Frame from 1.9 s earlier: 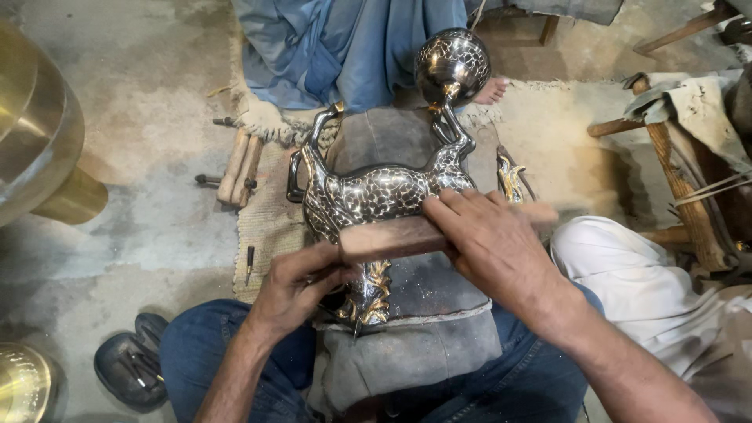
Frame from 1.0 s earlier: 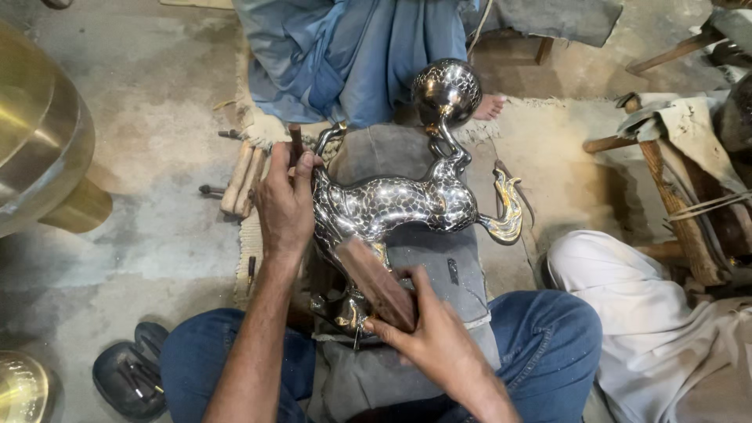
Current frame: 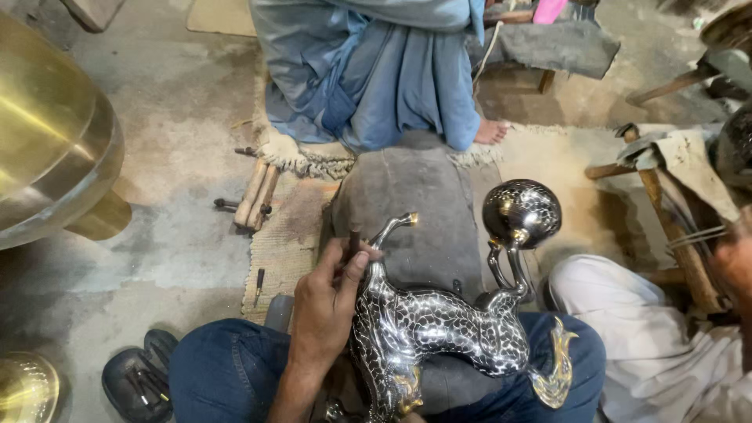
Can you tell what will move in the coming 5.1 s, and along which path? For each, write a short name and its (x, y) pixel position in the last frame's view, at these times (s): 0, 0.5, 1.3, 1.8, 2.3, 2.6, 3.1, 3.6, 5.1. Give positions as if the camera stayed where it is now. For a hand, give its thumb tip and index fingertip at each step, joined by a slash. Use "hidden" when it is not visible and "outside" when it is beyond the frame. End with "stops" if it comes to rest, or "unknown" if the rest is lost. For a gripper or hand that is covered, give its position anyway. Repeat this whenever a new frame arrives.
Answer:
wooden striking stick: (458, 321) (464, 246) (428, 182) (417, 177) (423, 187) (419, 182) (422, 190) (417, 200) (385, 199)
small metal chisel: (351, 250) (335, 244) (349, 244) (347, 249) (341, 242) (344, 247) (340, 244) (334, 257) (326, 265)
left hand: (364, 255)/(369, 252) (350, 258)/(342, 235) (358, 257)/(357, 241) (355, 257)/(352, 244) (352, 260)/(351, 246) (354, 264)/(353, 246) (353, 263)/(352, 248) (345, 267)/(345, 252) (333, 271)/(337, 254)
right hand: (492, 402)/(494, 345) (454, 271)/(453, 229) (418, 193)/(409, 170) (416, 199)/(403, 169) (411, 200)/(403, 177) (416, 203)/(404, 177) (417, 204)/(408, 182) (410, 208)/(396, 188) (388, 210)/(371, 185)

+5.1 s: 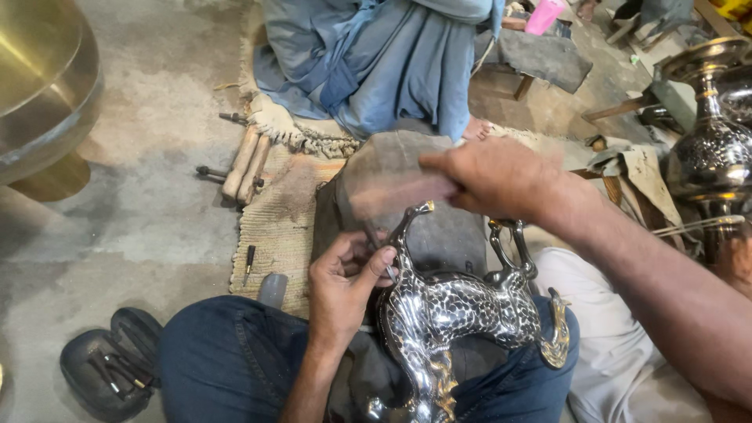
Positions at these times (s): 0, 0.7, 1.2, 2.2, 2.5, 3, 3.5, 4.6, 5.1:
wooden striking stick: (447, 186) (445, 179) (445, 185) (423, 178) (421, 192) (420, 188) (410, 192) (420, 207) (432, 206)
small metal chisel: (378, 247) (376, 246) (374, 246) (365, 259) (363, 267) (362, 272) (362, 275) (360, 288) (362, 292)
left hand: (390, 253)/(387, 236) (385, 256)/(385, 234) (383, 255)/(384, 237) (372, 267)/(373, 245) (372, 272)/(370, 253) (370, 278)/(369, 258) (370, 280)/(365, 260) (369, 290)/(364, 267) (371, 295)/(366, 279)
right hand: (447, 197)/(433, 170) (443, 195)/(433, 166) (443, 202)/(430, 175) (415, 198)/(414, 181) (405, 200)/(395, 179) (410, 200)/(390, 177) (406, 205)/(394, 179) (419, 206)/(404, 191) (421, 208)/(408, 197)

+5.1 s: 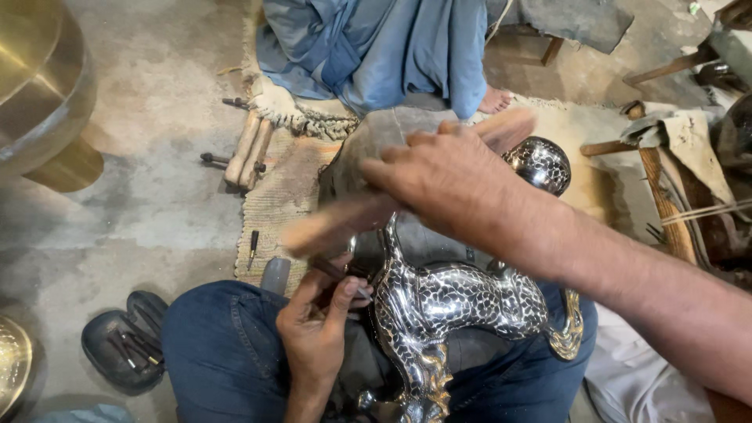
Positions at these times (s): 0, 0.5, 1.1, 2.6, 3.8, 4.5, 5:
wooden striking stick: (409, 188) (403, 203) (408, 212) (423, 227) (391, 241) (423, 243) (431, 242)
small metal chisel: (342, 278) (342, 281) (342, 291) (353, 311) (350, 320) (362, 333) (365, 337)
left hand: (351, 281)/(348, 264) (356, 290)/(349, 275) (355, 297)/(356, 290) (361, 309)/(346, 291) (360, 322)/(348, 302) (369, 329)/(358, 318) (371, 333)/(362, 324)
right hand: (397, 190)/(382, 178) (412, 204)/(384, 189) (420, 216)/(391, 195) (421, 249)/(385, 220) (405, 250)/(379, 223) (419, 267)/(385, 234) (437, 275)/(387, 241)

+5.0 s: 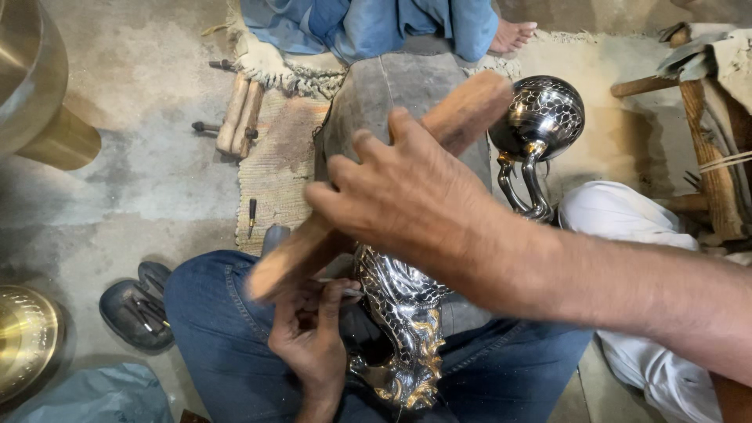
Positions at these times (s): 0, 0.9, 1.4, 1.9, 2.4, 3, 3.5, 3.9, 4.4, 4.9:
engraved black metal horse statue on a ball: (425, 286) (425, 286) (425, 286) (442, 255) (428, 161) (410, 146) (434, 149) (441, 156) (440, 154) (435, 151)
wooden striking stick: (378, 188) (350, 212) (419, 201) (609, 290) (581, 184) (551, 132) (511, 262) (561, 252) (552, 247) (556, 234)
small metal chisel: (329, 289) (328, 290) (306, 324) (352, 326) (352, 231) (310, 176) (371, 119) (411, 158) (550, 218) (563, 205)
left hand: (334, 285)/(326, 277) (339, 290)/(327, 273) (330, 328)/(319, 316) (363, 319)/(351, 304) (363, 227)/(359, 215) (336, 181)/(332, 168) (376, 128)/(367, 99) (416, 160)/(406, 143) (550, 239)/(553, 210) (552, 223)/(567, 198)
right hand: (389, 222)/(328, 188) (392, 215)/(336, 189) (448, 215)/(424, 160) (568, 286)/(573, 292) (547, 179)/(555, 181) (529, 144)/(556, 129) (472, 285)/(496, 235) (524, 255)/(537, 221) (521, 258)/(536, 236) (530, 240)/(552, 216)

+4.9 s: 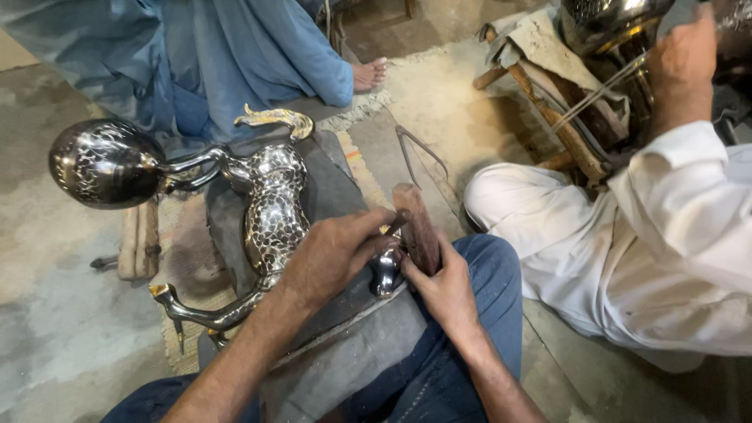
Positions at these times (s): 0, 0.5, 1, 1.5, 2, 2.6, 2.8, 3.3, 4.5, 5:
wooden striking stick: (423, 244) (464, 257) (466, 259) (465, 257) (466, 252) (463, 246) (460, 244) (457, 236) (457, 236) (448, 243)
small metal chisel: (392, 226) (400, 226) (401, 228) (400, 232) (396, 230) (387, 228) (383, 231) (378, 230) (366, 237) (360, 240)
left hand: (390, 245)/(393, 217) (397, 246)/(398, 221) (398, 250)/(398, 229) (398, 250)/(401, 226) (391, 253)/(398, 228) (385, 249)/(381, 224) (379, 252)/(380, 230) (378, 252)/(376, 231) (369, 257)/(365, 232) (364, 259)/(362, 235)
right hand: (403, 260)/(416, 229) (462, 295)/(473, 236) (473, 290)/(491, 234) (468, 292)/(478, 230) (469, 282)/(480, 227) (472, 280)/(474, 220) (468, 277)/(473, 216) (465, 274)/(465, 207) (457, 273)/(459, 212) (457, 274)/(452, 214)

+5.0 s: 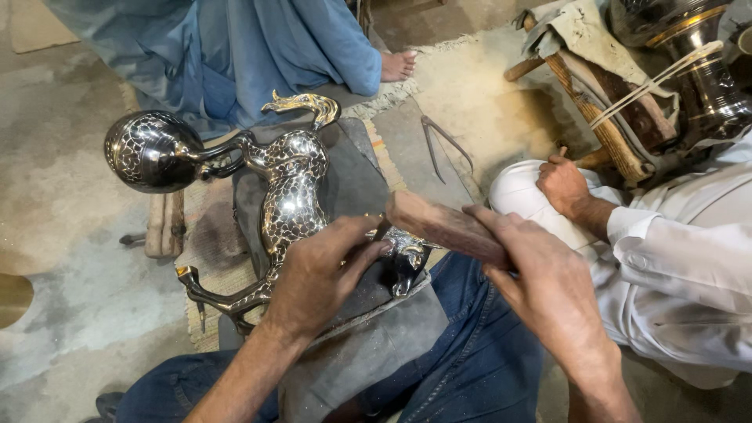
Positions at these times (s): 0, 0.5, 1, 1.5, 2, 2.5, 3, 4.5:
wooden striking stick: (476, 239) (478, 228) (467, 236) (469, 228) (451, 233) (454, 226) (461, 234) (392, 216)
small metal chisel: (381, 230) (376, 229) (370, 233) (367, 237) (358, 246) (356, 241) (354, 249) hidden
left hand: (384, 250)/(383, 225) (375, 255)/(374, 226) (371, 258)/(370, 232) (369, 262)/(368, 236) (362, 264)/(359, 242) (358, 266)/(359, 243) (362, 269)/(359, 245) (344, 282)/(331, 260)
right hand: (483, 272)/(482, 208) (479, 268)/(480, 201) (478, 268)/(469, 200) (471, 266)/(463, 197) (465, 261)/(450, 196) (463, 262)/(446, 197) (455, 260)/(448, 198) (396, 220)/(386, 196)

